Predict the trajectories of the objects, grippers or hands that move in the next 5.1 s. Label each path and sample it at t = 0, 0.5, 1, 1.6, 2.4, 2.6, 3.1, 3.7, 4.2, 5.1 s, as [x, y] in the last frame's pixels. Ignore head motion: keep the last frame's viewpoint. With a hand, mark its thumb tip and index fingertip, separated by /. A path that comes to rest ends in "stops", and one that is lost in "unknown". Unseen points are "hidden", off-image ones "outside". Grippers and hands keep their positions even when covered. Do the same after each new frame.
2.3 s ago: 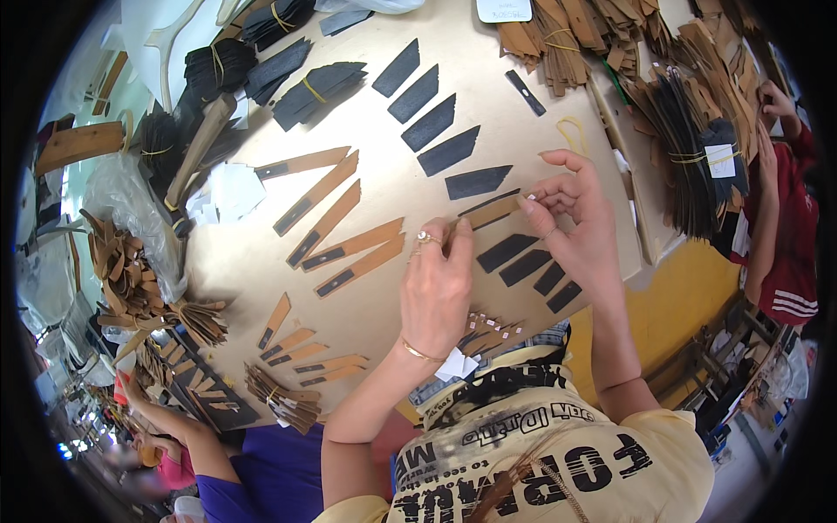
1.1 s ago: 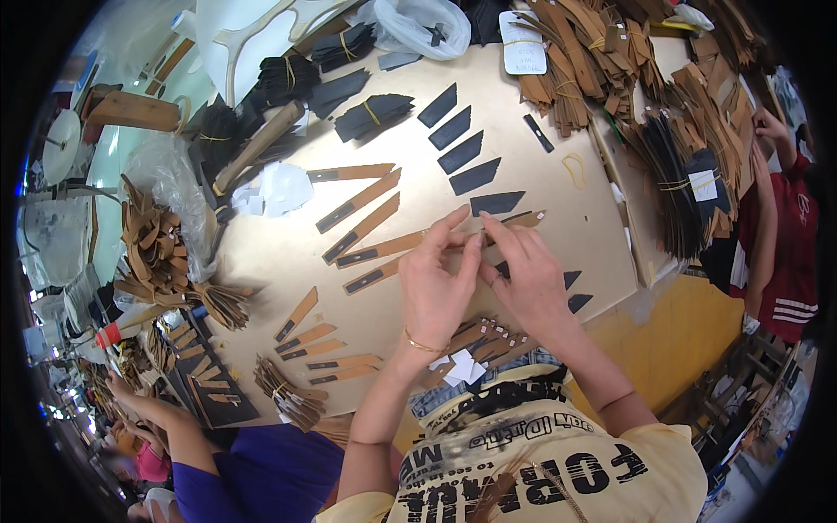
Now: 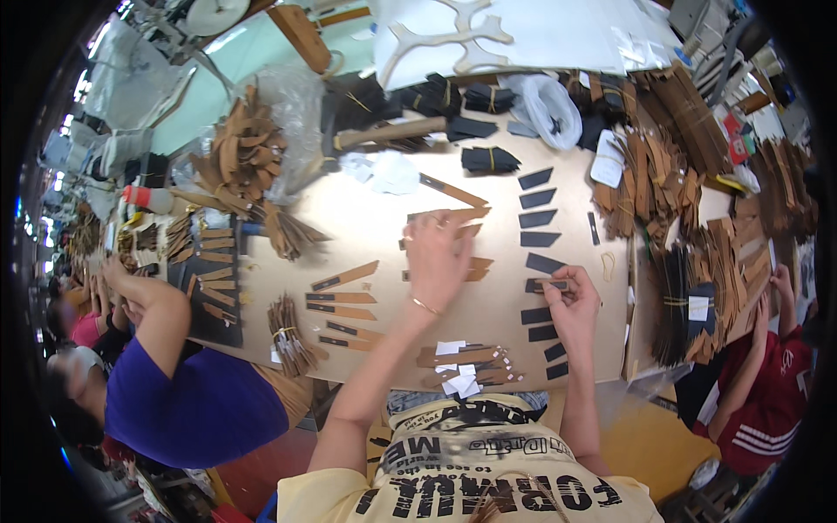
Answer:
brown leather strip: [555, 285] [549, 284] [546, 284] [545, 284] [532, 284] [533, 284] [492, 318] hidden hidden hidden
brown leather strip: [471, 275] [471, 275] [471, 275] [471, 275] [471, 275] [471, 275] [471, 275] [453, 275] [464, 282] [527, 323]
small white paper tab: hidden [405, 185] [520, 281] [522, 285] [526, 277] [527, 280] [488, 315] hidden hidden hidden
left hand: [470, 233]/[464, 219] [399, 183]/[399, 180] [515, 277]/[512, 280] [522, 276]/[512, 267] [412, 261]/[411, 255] [356, 273]/[357, 268] [366, 272]/[363, 267] [445, 287]/[444, 274] [443, 288]/[449, 280] [504, 333]/[502, 323]
right hand: [549, 286]/[555, 275] [545, 286]/[550, 274] [545, 285]/[551, 275] [543, 286]/[550, 274] [520, 305]/[524, 285] [538, 293]/[545, 272] [501, 331]/[507, 319] [559, 290]/[567, 277] [554, 282]/[560, 263] [553, 329]/[563, 304]

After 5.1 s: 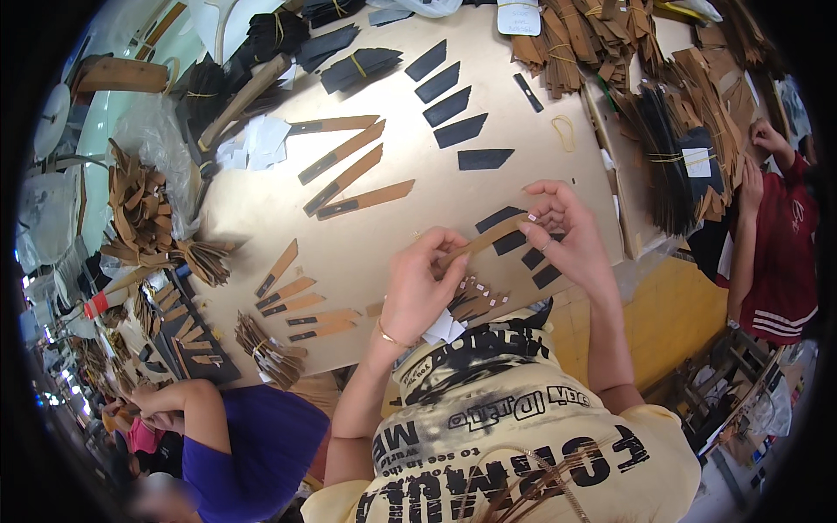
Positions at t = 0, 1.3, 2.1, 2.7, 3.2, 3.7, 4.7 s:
brown leather strip: [487, 238] [489, 228] [489, 227] [492, 226] stops
left hand: [466, 255]/[461, 243] [460, 252]/[472, 238] [461, 251]/[474, 235] [463, 265]/[481, 232] [464, 266]/[480, 229] [464, 266]/[481, 231] [465, 244]/[461, 220]
right hand: [524, 230]/[526, 195] [525, 213]/[535, 182] [525, 213]/[537, 182] [525, 214]/[536, 182] [529, 212]/[540, 179] [529, 210]/[540, 181] [479, 235]/[480, 211]

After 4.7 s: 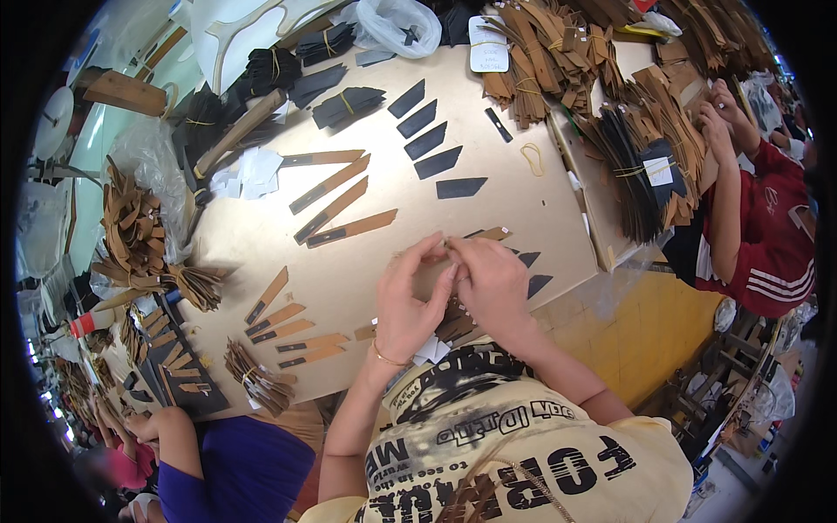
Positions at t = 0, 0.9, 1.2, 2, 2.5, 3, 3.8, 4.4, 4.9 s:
left hand: [445, 267]/[441, 244] [452, 259]/[448, 250] [453, 257]/[450, 250] [310, 199]/[297, 191] [247, 171]/[237, 172] [273, 206]/[274, 198] [456, 251]/[443, 254] [418, 286]/[430, 255] [475, 287]/[488, 244]
right hand: [458, 259]/[459, 236] [479, 247]/[485, 245] [481, 246]/[485, 244] [495, 232]/[501, 234] [488, 235]/[492, 234] [486, 235]/[492, 235] [484, 244]/[486, 234] [467, 275]/[460, 252] [504, 233]/[513, 227]

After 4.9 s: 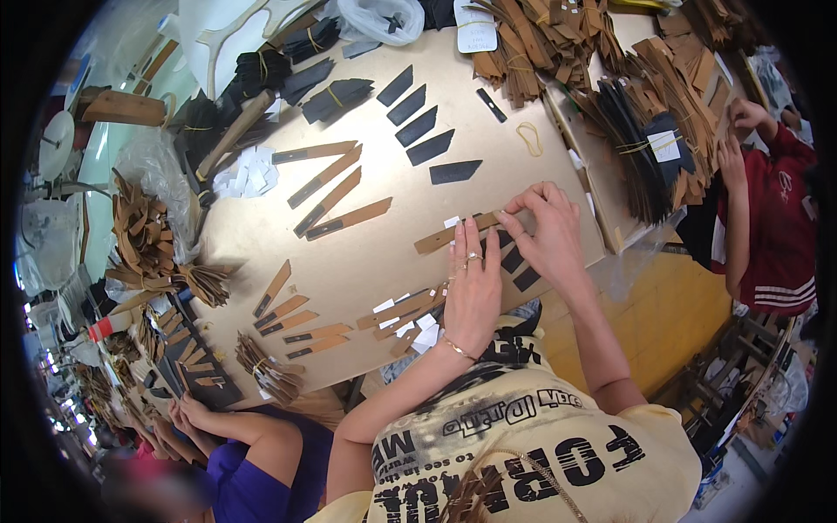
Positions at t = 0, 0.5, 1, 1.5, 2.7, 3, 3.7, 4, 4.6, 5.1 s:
brown leather strip: [349, 218] [349, 218] [349, 218] [349, 218] [349, 218] [349, 218] [367, 225] [388, 245] [420, 256] [454, 265]
black leather piece: [484, 249] [484, 249] [484, 249] [484, 249] [484, 249] [484, 249] [484, 249] [483, 246] [482, 241] [469, 229]
right hand: [505, 217]/[514, 210] [494, 232]/[502, 227] [506, 215]/[514, 214] [507, 216]/[515, 212] [463, 236]/[471, 228] [465, 214]/[469, 203] [388, 227]/[380, 217] [422, 221]/[422, 215] [490, 244]/[503, 233] [486, 224]/[480, 204]

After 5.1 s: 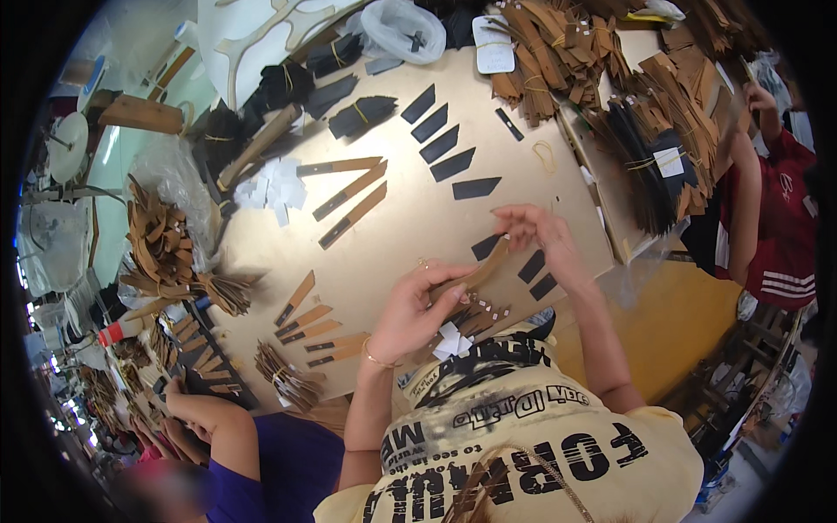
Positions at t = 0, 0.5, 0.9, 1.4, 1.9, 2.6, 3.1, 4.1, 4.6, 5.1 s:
brown leather strip: [475, 276] [489, 252] [489, 247] [489, 248] [488, 248] [485, 250] [487, 249] [487, 248] [483, 248] [488, 243]
left hand: [464, 290]/[473, 266] [461, 267]/[456, 263] [464, 263]/[457, 264] [464, 263]/[457, 264] [468, 277]/[475, 260] [468, 276]/[475, 259] [470, 275]/[476, 258] [471, 272]/[476, 258] [462, 266]/[462, 245] [471, 264]/[465, 248]
right hand: [505, 237]/[499, 218] [505, 256]/[505, 238] [508, 246]/[506, 233] [507, 248]/[506, 235] [506, 248]/[512, 218] [515, 243]/[520, 220] [521, 236]/[535, 212] [520, 237]/[529, 219] [491, 282]/[485, 250] [488, 243]/[489, 235]

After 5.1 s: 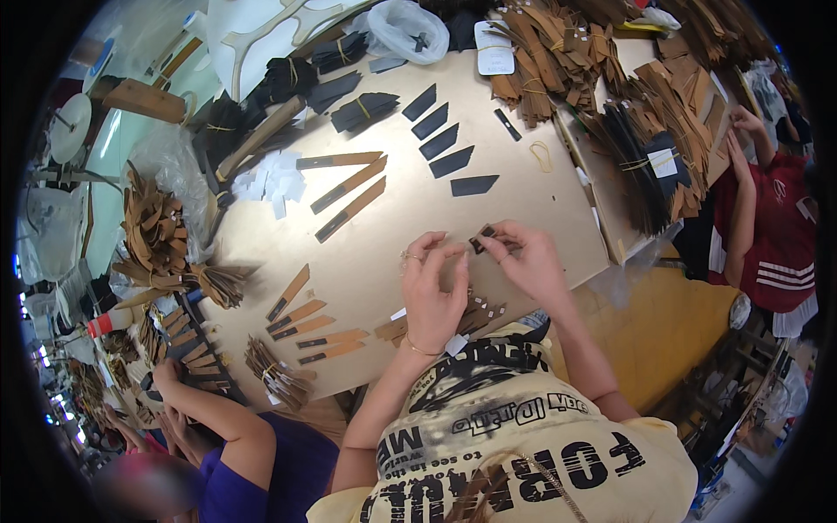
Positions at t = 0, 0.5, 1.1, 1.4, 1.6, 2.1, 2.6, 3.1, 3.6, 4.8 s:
brown leather strip: [485, 241] [487, 242] [493, 237] [491, 237] [490, 237] [488, 237] [491, 238] [475, 243] [479, 240] [419, 292]
small white paper tab: hidden hidden hidden hidden hidden [372, 209] [471, 242] [472, 235] [472, 237] [407, 293]
left hand: [468, 261]/[462, 245] [469, 256]/[466, 249] [314, 197]/[296, 192] [303, 187]/[294, 191] [303, 188]/[291, 190] [368, 223]/[358, 204] [461, 248]/[439, 220] [470, 249]/[445, 217] [377, 288]/[363, 278] [275, 230]/[263, 226]
right hand: [484, 241]/[486, 234] [492, 242]/[491, 236] [501, 232]/[501, 232] [499, 232]/[500, 232] [498, 231]/[499, 232] [494, 233]/[496, 232] [498, 230]/[499, 231] [492, 275]/[478, 248] [498, 242]/[500, 218] [386, 211]/[374, 196]

